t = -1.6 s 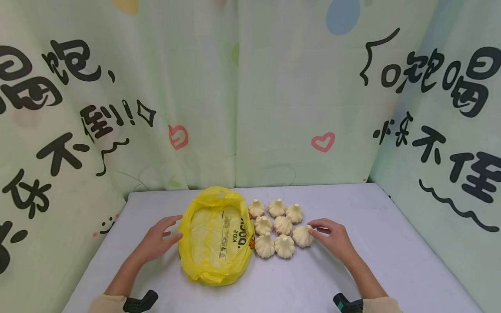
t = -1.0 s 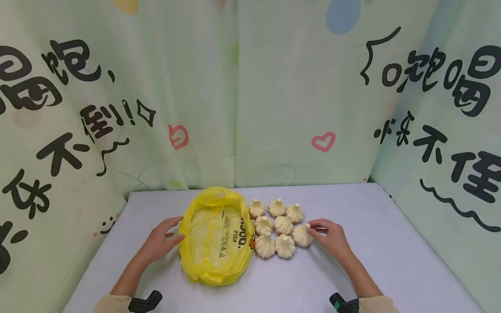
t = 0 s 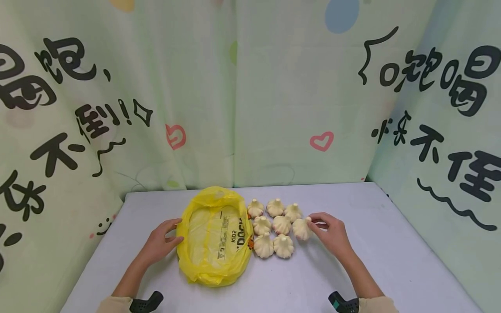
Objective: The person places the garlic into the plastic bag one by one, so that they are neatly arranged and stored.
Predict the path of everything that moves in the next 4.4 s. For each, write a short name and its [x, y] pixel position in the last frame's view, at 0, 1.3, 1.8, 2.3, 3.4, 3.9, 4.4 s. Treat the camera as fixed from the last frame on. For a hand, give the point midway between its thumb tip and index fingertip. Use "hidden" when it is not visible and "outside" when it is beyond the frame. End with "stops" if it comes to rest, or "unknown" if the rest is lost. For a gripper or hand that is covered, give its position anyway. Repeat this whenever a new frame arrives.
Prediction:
white garlic bulb: [302, 229] [292, 223] [280, 222] [265, 222] [243, 223] [237, 226] [233, 229]
right hand: [313, 220] [302, 213] [291, 211] [276, 211] [251, 212] [246, 215] [241, 219]

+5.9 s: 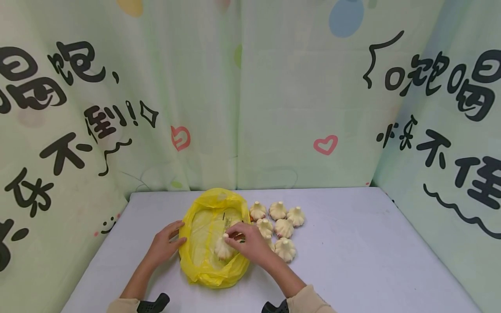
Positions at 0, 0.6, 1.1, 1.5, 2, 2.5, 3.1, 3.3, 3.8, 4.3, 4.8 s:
white garlic bulb: [224, 248] [222, 253] stops
right hand: [232, 236] [230, 242] [228, 246] [226, 250] [231, 242] [244, 234] [269, 226] [279, 226] [298, 224] [309, 218] [311, 209]

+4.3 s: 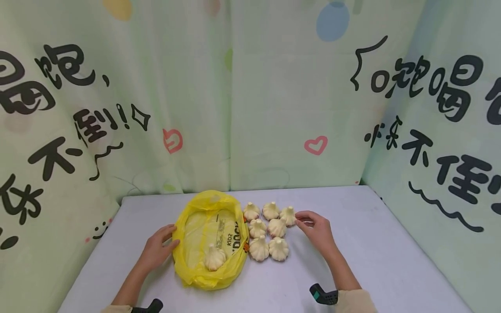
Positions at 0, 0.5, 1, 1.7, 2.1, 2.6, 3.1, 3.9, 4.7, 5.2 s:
white garlic bulb: [288, 217] [288, 217] [288, 217] [288, 217] [288, 217] [290, 216] [292, 216] [292, 211] [286, 208] [279, 210]
right hand: [301, 217] [302, 208] [299, 207] [296, 207] [296, 207] [299, 206] [300, 207] [301, 202] [296, 199] [290, 201]

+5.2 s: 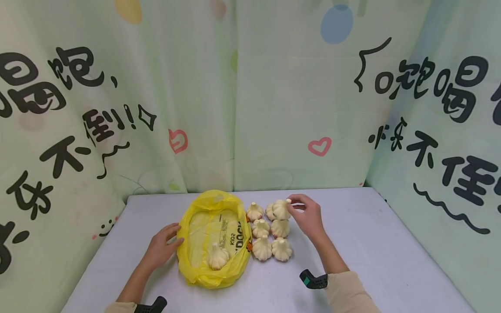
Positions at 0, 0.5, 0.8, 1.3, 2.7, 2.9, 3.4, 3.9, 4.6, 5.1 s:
white garlic bulb: [282, 210] [275, 212] [270, 214] [262, 219] [245, 226] [242, 227] [237, 230] [233, 233] [231, 242] [230, 243]
right hand: [293, 201] [286, 203] [282, 205] [272, 210] [256, 216] [254, 217] [250, 220] [244, 223] [241, 230] [239, 232]

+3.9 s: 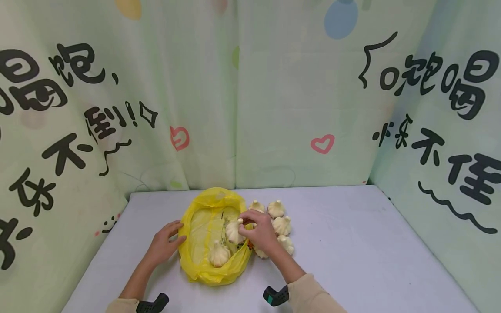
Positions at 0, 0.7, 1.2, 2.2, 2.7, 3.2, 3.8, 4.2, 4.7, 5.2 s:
right hand: [246, 221] [242, 228] [241, 230] [242, 230] [256, 225] [271, 222] [283, 228] [287, 234] [290, 237] [289, 237]

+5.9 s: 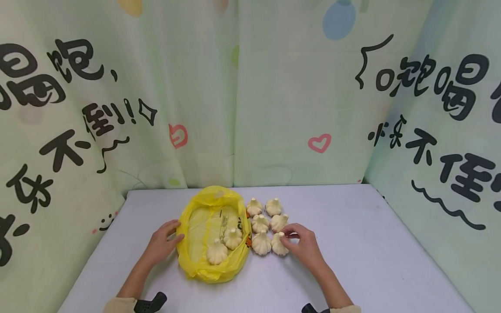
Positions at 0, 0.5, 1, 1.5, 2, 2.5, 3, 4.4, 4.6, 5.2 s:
white garlic bulb: [280, 243] [279, 239] [275, 233] [271, 229] [263, 226] [257, 226] [250, 226] [233, 226] [231, 226] [222, 226]
right hand: [287, 233] [288, 228] [284, 223] [280, 220] [273, 217] [266, 217] [259, 217] [242, 217] [240, 217] [231, 217]

